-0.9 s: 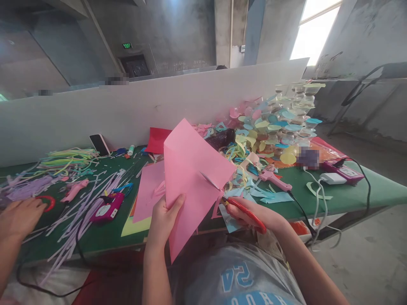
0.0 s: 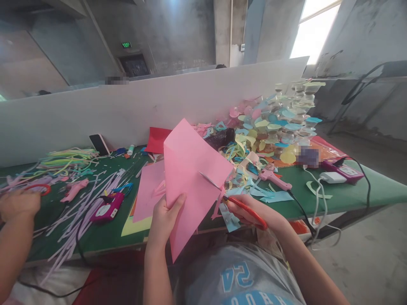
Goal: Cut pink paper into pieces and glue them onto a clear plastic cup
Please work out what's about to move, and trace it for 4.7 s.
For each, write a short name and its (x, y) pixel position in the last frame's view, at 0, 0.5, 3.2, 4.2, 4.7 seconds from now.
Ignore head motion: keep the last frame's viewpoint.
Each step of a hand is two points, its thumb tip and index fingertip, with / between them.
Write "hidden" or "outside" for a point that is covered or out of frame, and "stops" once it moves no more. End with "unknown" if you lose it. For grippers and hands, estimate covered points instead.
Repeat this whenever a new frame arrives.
large pink paper sheet: (188, 188) (191, 190) (195, 195) stops
left hand: (184, 195)/(182, 196) (186, 196)/(185, 197) (191, 198)/(191, 204) (192, 198)/(192, 202) (195, 200)/(195, 205)

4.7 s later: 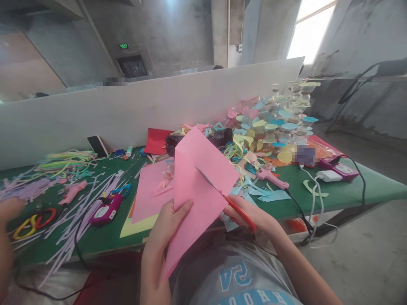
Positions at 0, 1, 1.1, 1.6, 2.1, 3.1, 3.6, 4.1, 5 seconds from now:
large pink paper sheet: (193, 198) (196, 202) (196, 202) (197, 206) (198, 208) (202, 211) stops
left hand: (193, 200)/(193, 206) (192, 197)/(191, 203) (192, 197)/(191, 204) (195, 199)/(193, 207) (193, 198)/(194, 201) (198, 197)/(198, 204) (202, 199)/(201, 208) (203, 200)/(203, 208) (202, 202)/(200, 202)

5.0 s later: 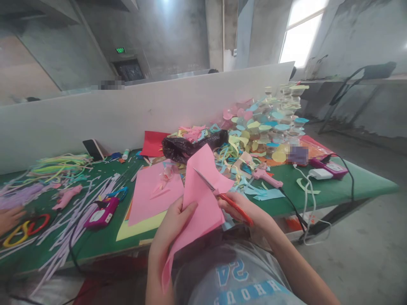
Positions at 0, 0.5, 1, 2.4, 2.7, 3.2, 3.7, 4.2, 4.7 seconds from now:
large pink paper sheet: (197, 213) (200, 215) (203, 217) (193, 215) (188, 215) (174, 214) (178, 205) (173, 211) (173, 211)
red-handled scissors: (221, 195) (221, 193) (222, 193) (207, 186) (202, 187) (203, 190) (207, 187) (210, 190) (222, 186)
left hand: (198, 202)/(197, 203) (199, 199)/(198, 207) (201, 200)/(201, 207) (191, 200)/(190, 208) (184, 202)/(182, 208) (164, 197)/(163, 197) (176, 189)/(163, 178) (203, 177)/(205, 181) (219, 144)/(217, 149)
right hand: (214, 202)/(224, 210) (217, 204)/(223, 209) (216, 199)/(222, 208) (202, 193)/(217, 207) (196, 193)/(212, 203) (195, 195)/(211, 200) (205, 192)/(219, 193) (210, 195)/(222, 194) (219, 192)/(233, 197)

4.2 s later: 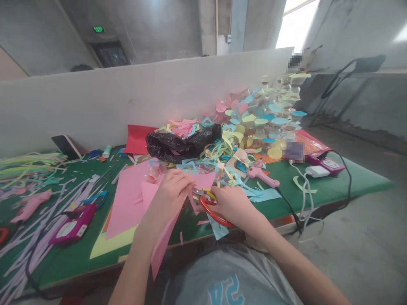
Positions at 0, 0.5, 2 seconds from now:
red-handled scissors: (201, 196) (215, 190) (262, 174)
left hand: (192, 184)/(194, 186) (209, 143)/(207, 148) (220, 116)/(218, 113)
right hand: (201, 202)/(215, 199) (210, 199)/(226, 202) (253, 180)/(270, 189)

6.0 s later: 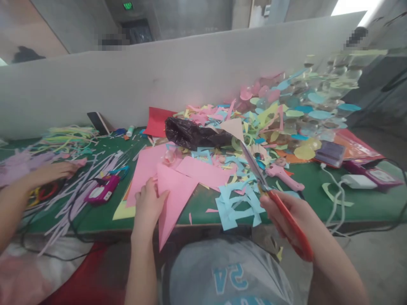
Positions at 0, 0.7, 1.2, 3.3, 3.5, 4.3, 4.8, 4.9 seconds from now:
large pink paper sheet: (173, 195) (172, 192) (170, 204) (184, 200) (192, 190) (205, 183) (192, 198) (192, 201)
red-handled scissors: (266, 188) (255, 186) (247, 188) hidden hidden hidden hidden hidden
left hand: (166, 191)/(153, 180) (174, 197)/(174, 198) (153, 194)/(157, 195) (160, 188)/(161, 190) (164, 189)/(166, 190) unknown
right hand: (256, 202)/(276, 217) (246, 191)/(254, 204) (240, 194)/(254, 206) (228, 193)/(221, 192) (236, 190)/(229, 189) (238, 181)/(237, 186) (237, 184)/(234, 165) (237, 184)/(228, 172)

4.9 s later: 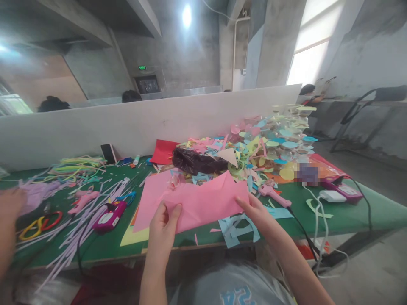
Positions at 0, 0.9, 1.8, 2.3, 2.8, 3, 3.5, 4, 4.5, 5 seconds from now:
large pink paper sheet: (205, 202) (208, 205) (210, 204) (211, 203) (211, 204) (210, 204) (198, 191) (214, 193) (211, 191) (203, 196)
left hand: (180, 204)/(178, 201) (178, 202)/(178, 215) (178, 203)/(181, 212) (179, 204)/(181, 209) (179, 206)/(179, 208) (180, 205)/(181, 208) (163, 202)/(168, 215) (180, 202)/(184, 213) (179, 203)/(182, 211) (177, 204)/(179, 213)
right hand: (235, 195)/(228, 189) (238, 193)/(245, 206) (242, 190)/(249, 204) (243, 190)/(252, 204) (242, 192)/(245, 203) (241, 192)/(244, 204) (213, 239)/(211, 229) (193, 221)/(195, 236) (215, 205)/(221, 221) (235, 189)/(236, 203)

